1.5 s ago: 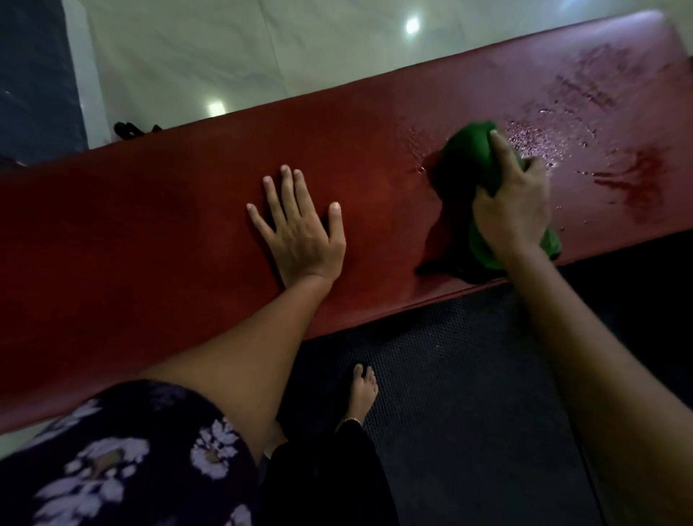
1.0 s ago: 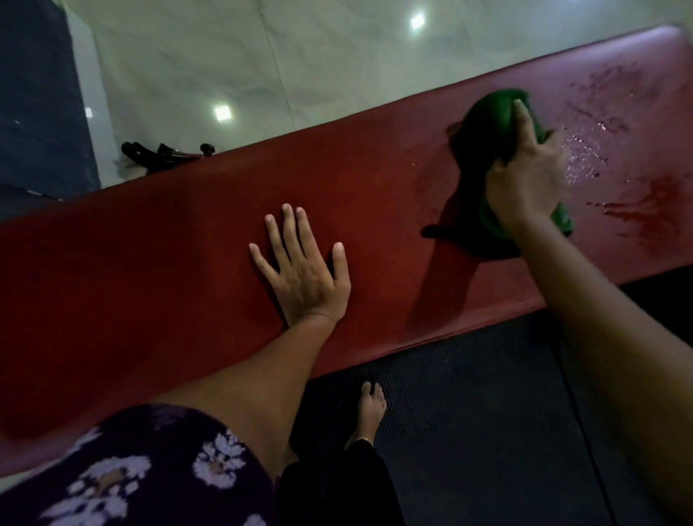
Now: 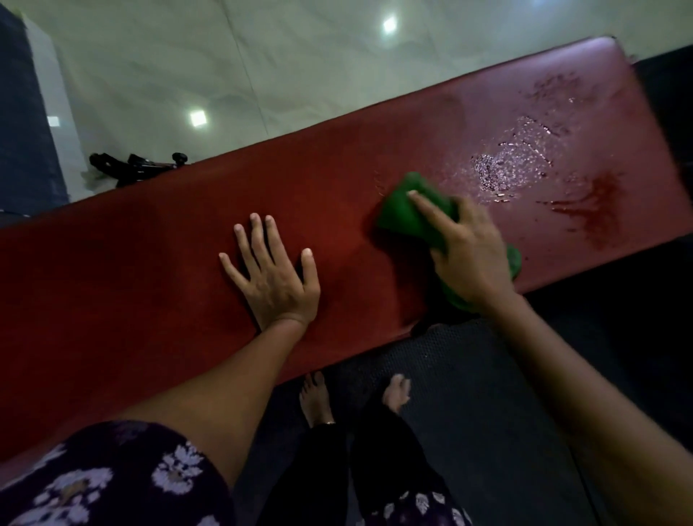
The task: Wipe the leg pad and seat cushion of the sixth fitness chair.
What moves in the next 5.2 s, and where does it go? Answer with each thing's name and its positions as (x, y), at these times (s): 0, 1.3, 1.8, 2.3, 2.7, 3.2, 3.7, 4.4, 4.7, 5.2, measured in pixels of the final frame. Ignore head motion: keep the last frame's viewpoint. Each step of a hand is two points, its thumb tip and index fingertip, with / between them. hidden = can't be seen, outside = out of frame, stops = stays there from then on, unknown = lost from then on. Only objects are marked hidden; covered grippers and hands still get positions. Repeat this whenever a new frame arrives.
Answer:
green cleaning cloth: (442, 233) (516, 197) (490, 150) (525, 123) (575, 188) (607, 220) (622, 181) (591, 102) (626, 65) (687, 161)
left hand: (303, 246)/(265, 219) (438, 215)/(394, 188) (439, 215)/(397, 189) (436, 211)/(394, 185) (433, 208)/(391, 182) (480, 175)/(449, 135) (524, 166)/(497, 128) stops
right hand: (445, 234)/(432, 180) (498, 196)/(493, 143) (479, 145)/(467, 95) (513, 119)/(514, 63) (562, 187)/(571, 134) (587, 223)/(581, 176) (609, 173)/(611, 124) (574, 98)/(579, 46) (624, 58)/(643, 8) (666, 139)/(689, 103)

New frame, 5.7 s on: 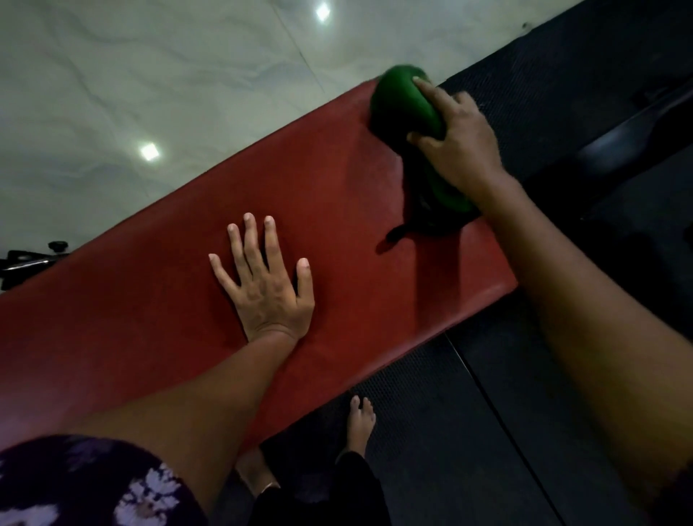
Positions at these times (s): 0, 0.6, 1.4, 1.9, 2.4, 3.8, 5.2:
green cleaning cloth: (424, 132) (462, 293) (495, 272) (445, 347) (408, 368) (334, 401) (180, 509)
left hand: (298, 254)/(261, 217) (301, 255)/(262, 217) (303, 250)/(264, 211) (357, 307)/(363, 256) (362, 303)/(367, 253) (241, 399)/(257, 359) (51, 499)/(58, 449)
right hand: (412, 129)/(422, 71) (439, 300)/(471, 246) (486, 277)/(542, 251) (451, 340)/(489, 335) (407, 357)/(446, 348) (323, 397)/(370, 385) (161, 505)/(210, 488)

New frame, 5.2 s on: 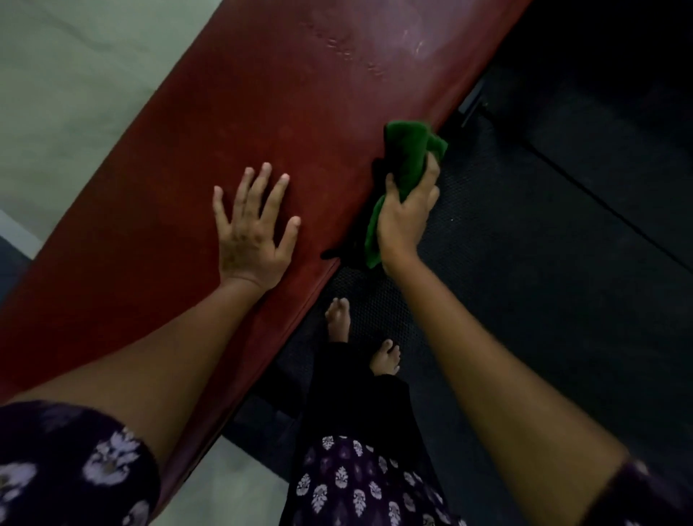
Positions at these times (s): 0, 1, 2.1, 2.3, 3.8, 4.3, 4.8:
green cleaning cloth: (403, 182) (338, 275) (344, 268) (327, 284) (266, 368) (183, 402) (96, 438)
left hand: (294, 213)/(280, 172) (248, 300)/(209, 267) (195, 353)/(162, 331) (203, 383)/(162, 372) (119, 501)/(83, 513) unknown
right hand: (389, 175)/(421, 152) (317, 276)/(353, 242) (348, 280)/(301, 291) (331, 289)/(286, 320) (277, 364)/(234, 407) unknown

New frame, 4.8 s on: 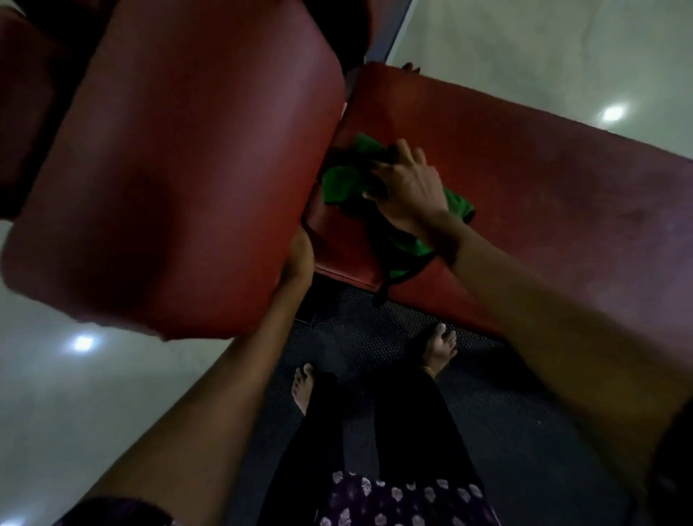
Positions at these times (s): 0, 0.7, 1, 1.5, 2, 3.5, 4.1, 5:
green cleaning cloth: (390, 201) (417, 134) (422, 136) (488, 120) (507, 119) outside outside outside
left hand: (293, 220)/(306, 215) (342, 189)/(316, 179) (333, 200)/(317, 187) (418, 87)/(399, 79) (424, 85)/(401, 72) (624, 126)/(589, 125) outside/(688, 161) outside
right hand: (365, 187)/(363, 154) (407, 115)/(391, 86) (412, 130)/(392, 94) (502, 106)/(504, 85) (482, 85)/(489, 78) outside outside outside

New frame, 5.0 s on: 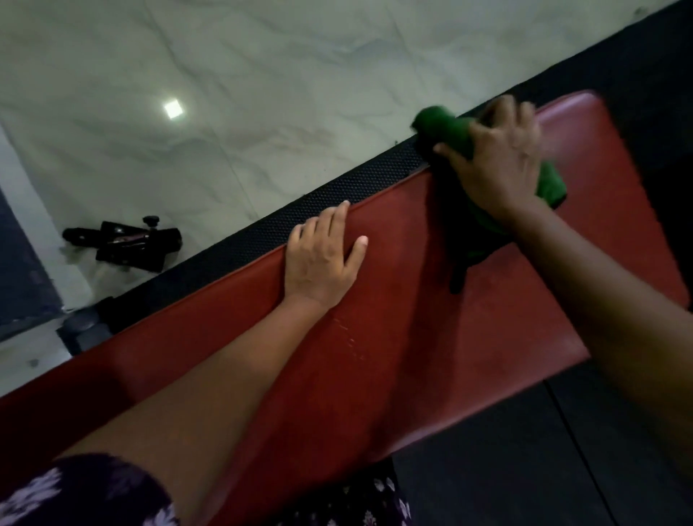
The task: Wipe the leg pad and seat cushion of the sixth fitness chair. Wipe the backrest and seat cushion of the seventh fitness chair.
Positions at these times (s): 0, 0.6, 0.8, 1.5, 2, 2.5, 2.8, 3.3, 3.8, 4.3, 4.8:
green cleaning cloth: (482, 179) (578, 135) (586, 121) (634, 191) (651, 243) (557, 324) (535, 411) outside hidden hidden hidden
left hand: (361, 235)/(341, 207) (488, 184)/(475, 140) (519, 165)/(507, 123) (520, 168)/(515, 130) (524, 163)/(517, 126) (493, 259)/(505, 211) (465, 389)/(472, 337) outside unknown
right hand: (443, 138)/(475, 128) (552, 104)/(582, 90) (567, 85)/(589, 76) (631, 125)/(653, 134) (645, 214)/outside (542, 322)/(571, 283) (556, 397)/(558, 347) outside unknown

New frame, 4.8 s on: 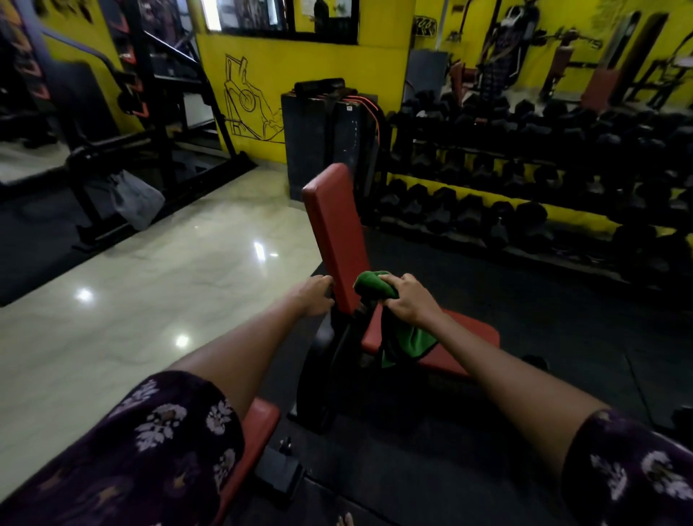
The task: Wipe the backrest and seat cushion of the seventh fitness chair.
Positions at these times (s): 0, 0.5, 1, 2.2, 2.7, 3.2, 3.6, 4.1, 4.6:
green cleaning cloth: (395, 314) (380, 231) (360, 186) (346, 167) (345, 167) (336, 171) (336, 174) (332, 203) (341, 218)
left hand: (330, 300)/(330, 286) (330, 226)/(328, 219) (323, 189)/(311, 170) (324, 181)/(314, 175) (323, 183)/(314, 176) (322, 184)/(313, 177) (325, 180)/(316, 177) (314, 175)/(311, 172) (327, 179)/(324, 170)
right hand: (382, 300)/(379, 274) (368, 218)/(364, 201) (352, 177)/(342, 164) (341, 154)/(340, 149) (333, 156)/(333, 152) (324, 165)/(322, 157) (324, 169)/(322, 161) (327, 202)/(334, 199) (339, 208)/(350, 215)

